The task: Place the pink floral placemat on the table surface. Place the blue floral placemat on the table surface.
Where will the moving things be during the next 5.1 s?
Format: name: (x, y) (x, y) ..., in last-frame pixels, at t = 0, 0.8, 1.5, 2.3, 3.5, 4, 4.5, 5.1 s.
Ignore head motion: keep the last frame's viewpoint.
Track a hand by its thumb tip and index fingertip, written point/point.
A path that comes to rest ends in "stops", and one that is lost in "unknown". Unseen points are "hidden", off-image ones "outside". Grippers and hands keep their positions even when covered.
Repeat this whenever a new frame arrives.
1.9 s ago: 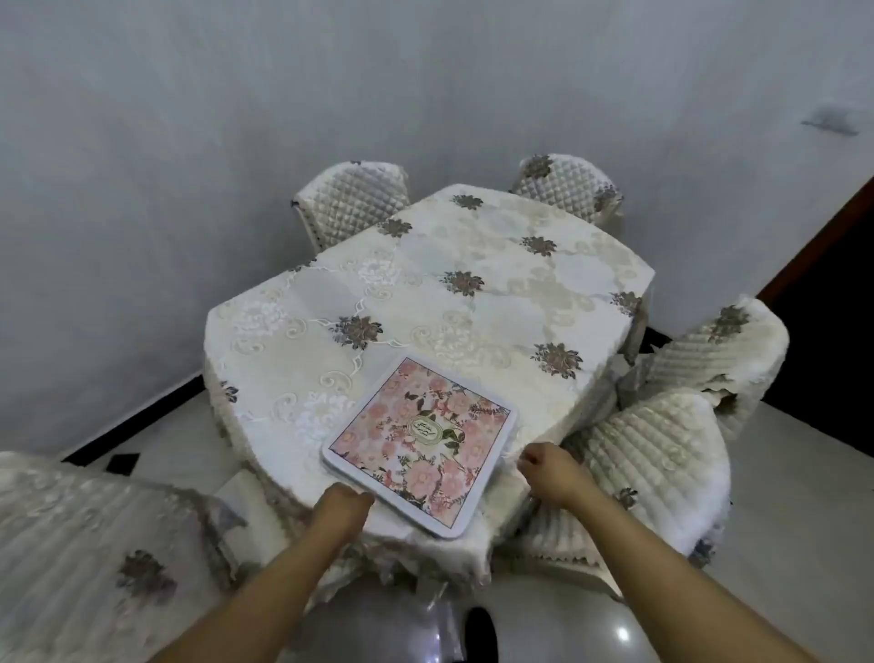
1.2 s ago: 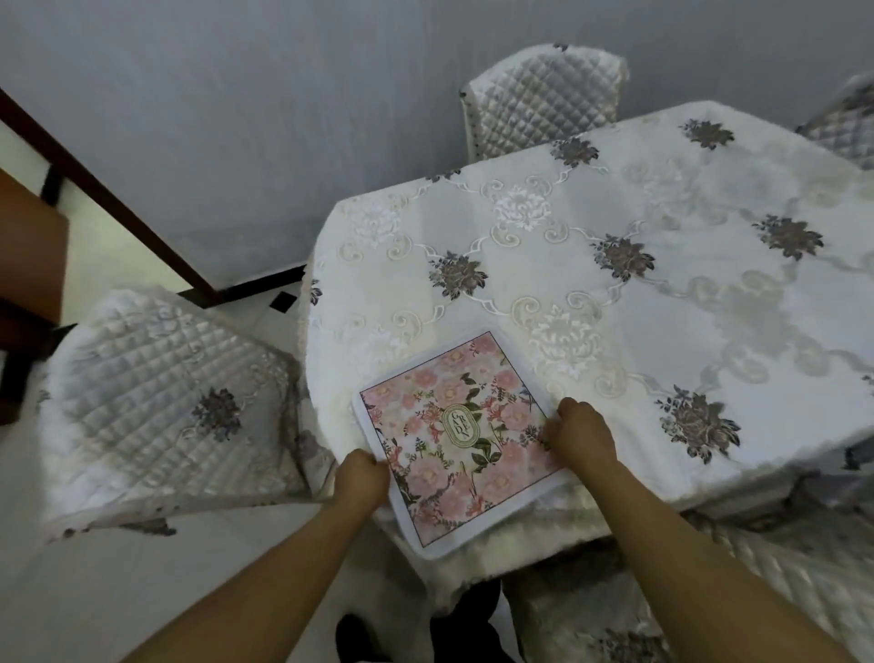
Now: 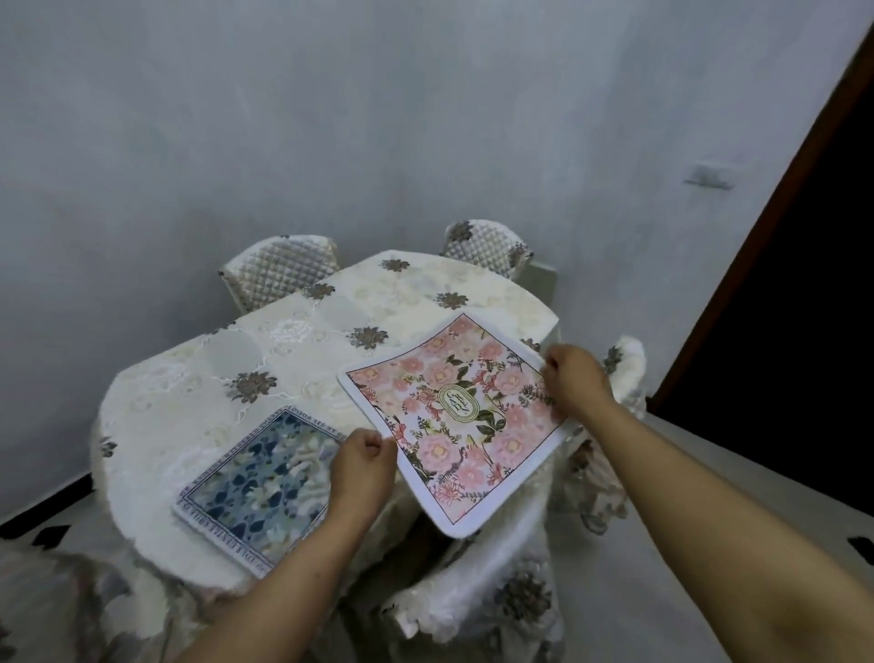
pink floral placemat: (460, 411) (540, 339) (506, 302) (481, 327) (476, 346) stops
blue floral placemat: (266, 485) (266, 485) (266, 485) (266, 485) (266, 485) (266, 485) (266, 485) (287, 484)
left hand: (389, 439)/(385, 455) (496, 359)/(500, 369) (480, 315)/(485, 320) (462, 333)/(467, 336) (475, 366)/(463, 369) (480, 405)/(459, 411) (421, 508)/(394, 517) (271, 526)/(254, 533)
right hand: (548, 368)/(550, 373) (604, 304)/(612, 309) (546, 280)/(554, 279) (521, 304)/(525, 301) (515, 318)/(513, 318) (500, 323)/(498, 319) (461, 394)/(455, 386) (351, 422)/(354, 418)

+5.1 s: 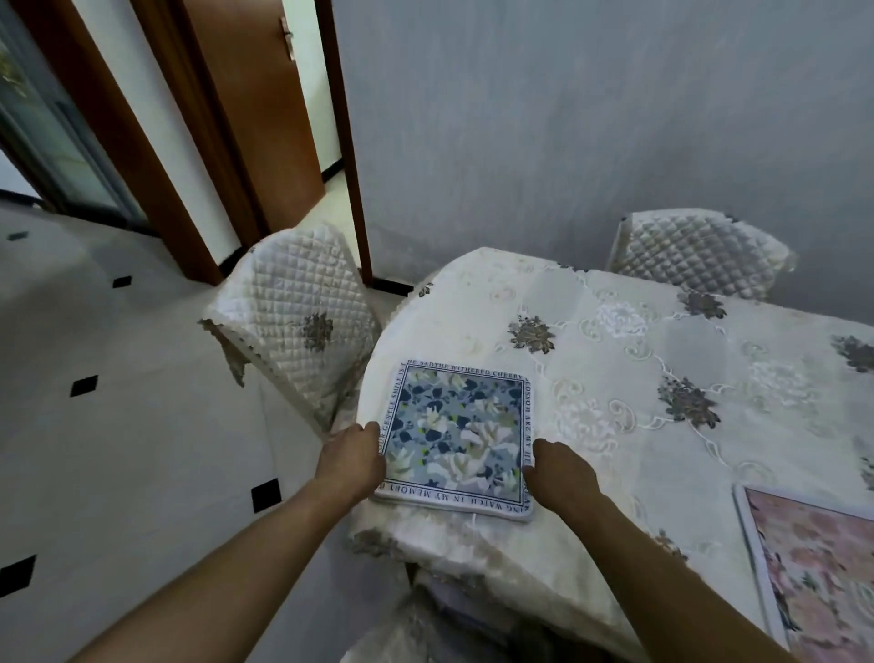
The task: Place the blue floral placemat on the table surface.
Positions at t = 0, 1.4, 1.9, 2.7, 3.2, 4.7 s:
blue floral placemat: (456, 433) (315, 377) (142, 313) (117, 199) (252, 158) (528, 156)
left hand: (379, 454)/(371, 443) (200, 380)/(197, 386) outside (24, 193)/(21, 198) (195, 138)/(190, 142) (525, 132)/(519, 129)
right hand: (527, 464)/(535, 464) (378, 373)/(378, 389) (186, 293)/(191, 307) (156, 178)/(158, 186) (275, 153)/(270, 158) (520, 181)/(507, 183)

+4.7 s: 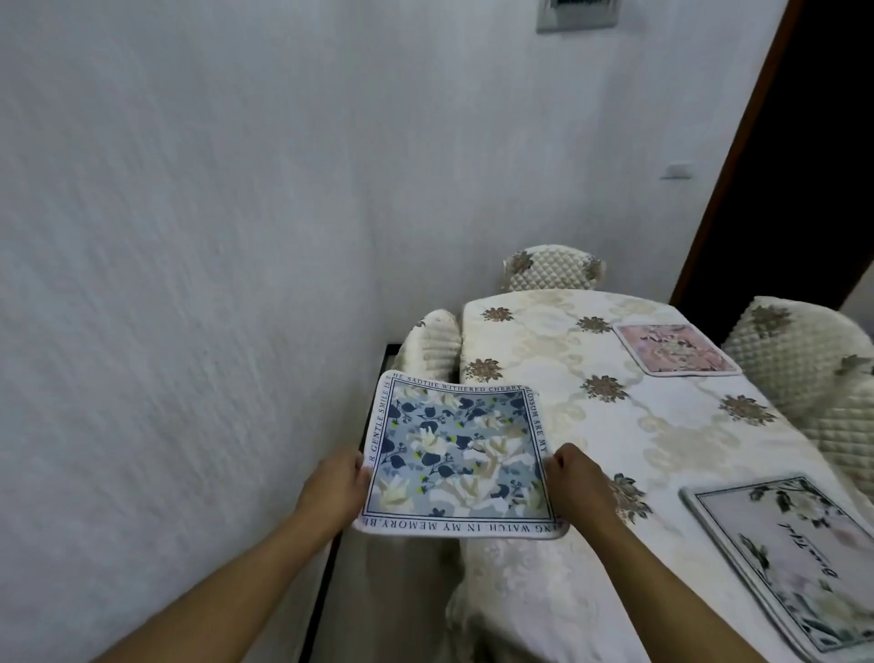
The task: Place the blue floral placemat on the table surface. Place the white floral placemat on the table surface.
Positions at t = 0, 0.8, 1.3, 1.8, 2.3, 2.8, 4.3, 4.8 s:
blue floral placemat: (457, 455) (527, 365) (545, 355) (523, 366) (514, 374) stops
left hand: (368, 466)/(363, 474) (472, 329)/(465, 330) (510, 314)/(503, 315) (504, 330)/(498, 328) (495, 337)/(494, 335) (510, 334)/(522, 330) outside outside
right hand: (550, 457)/(560, 476) (575, 389)/(571, 399) (572, 379)/(565, 388) (529, 384)/(520, 386) (512, 393)/(504, 396) (512, 388)/(519, 399) outside unknown

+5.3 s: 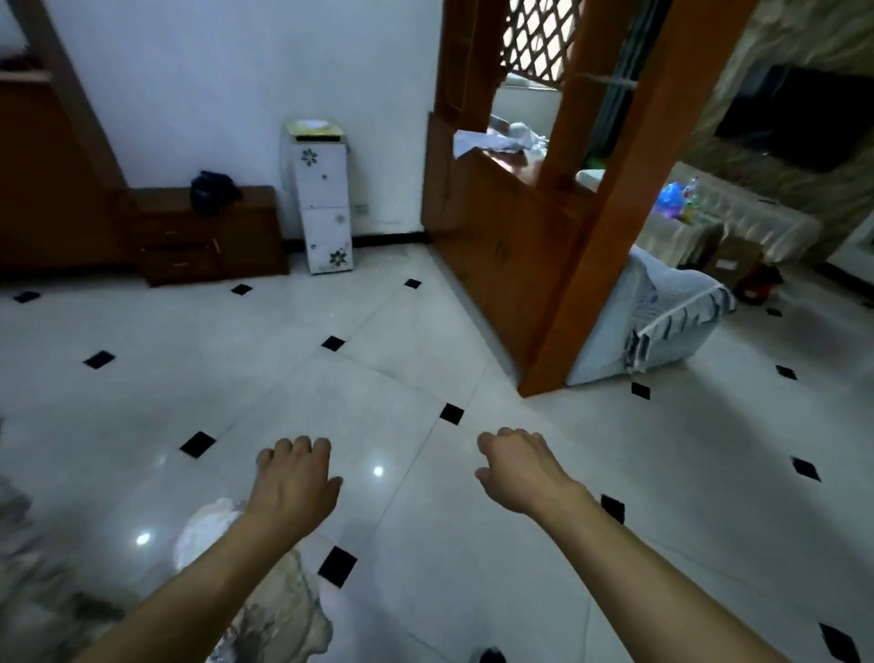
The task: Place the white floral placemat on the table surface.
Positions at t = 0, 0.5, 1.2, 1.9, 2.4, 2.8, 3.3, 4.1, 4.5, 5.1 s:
left hand: (340, 472)/(320, 455) (311, 407)/(287, 407) (211, 271)/(191, 274) outside outside outside outside outside outside outside
right hand: (477, 463)/(486, 449) (405, 345)/(407, 335) (289, 243)/(291, 237) outside outside outside outside outside outside outside

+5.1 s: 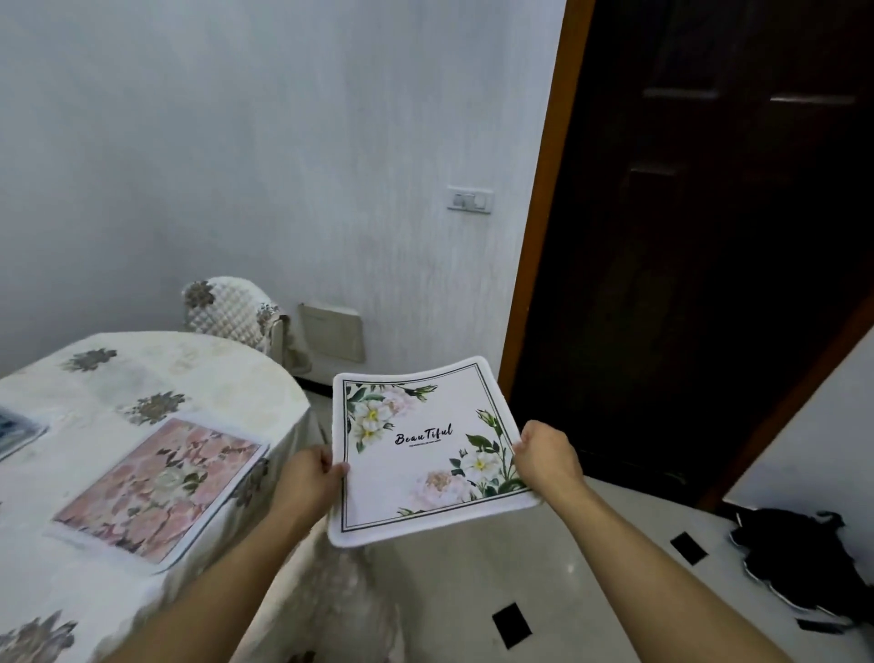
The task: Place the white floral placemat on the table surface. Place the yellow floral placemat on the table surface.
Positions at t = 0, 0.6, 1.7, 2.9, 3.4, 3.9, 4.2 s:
white floral placemat: (425, 446) (447, 322) (261, 261) (168, 361) (173, 365) stops
left hand: (343, 466)/(334, 478) (397, 330)/(394, 333) (241, 276)/(242, 279) (205, 359)/(210, 350) (209, 361)/(217, 363) (218, 336)/(221, 345) (280, 324)/(283, 333)
right hand: (522, 445)/(522, 452) (505, 320)/(508, 322) (295, 238)/(298, 240) (150, 336)/(152, 332) (151, 335)/(149, 336) (169, 323)/(156, 331) (227, 321)/(212, 327)

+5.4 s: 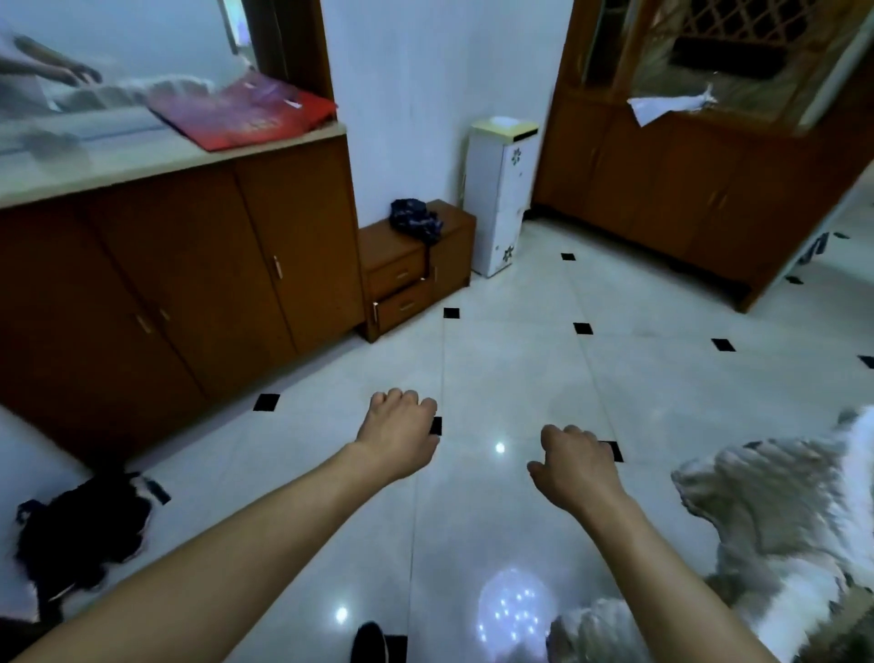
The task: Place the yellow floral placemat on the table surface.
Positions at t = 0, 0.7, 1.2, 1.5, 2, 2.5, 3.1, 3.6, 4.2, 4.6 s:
left hand: (435, 432)/(423, 416) (591, 277)/(583, 269) (726, 253)/(721, 249) (863, 279)/(866, 279) outside outside outside outside outside outside
right hand: (533, 459)/(549, 449) (660, 314)/(673, 315) (784, 292)/(799, 298) outside outside outside outside outside outside outside

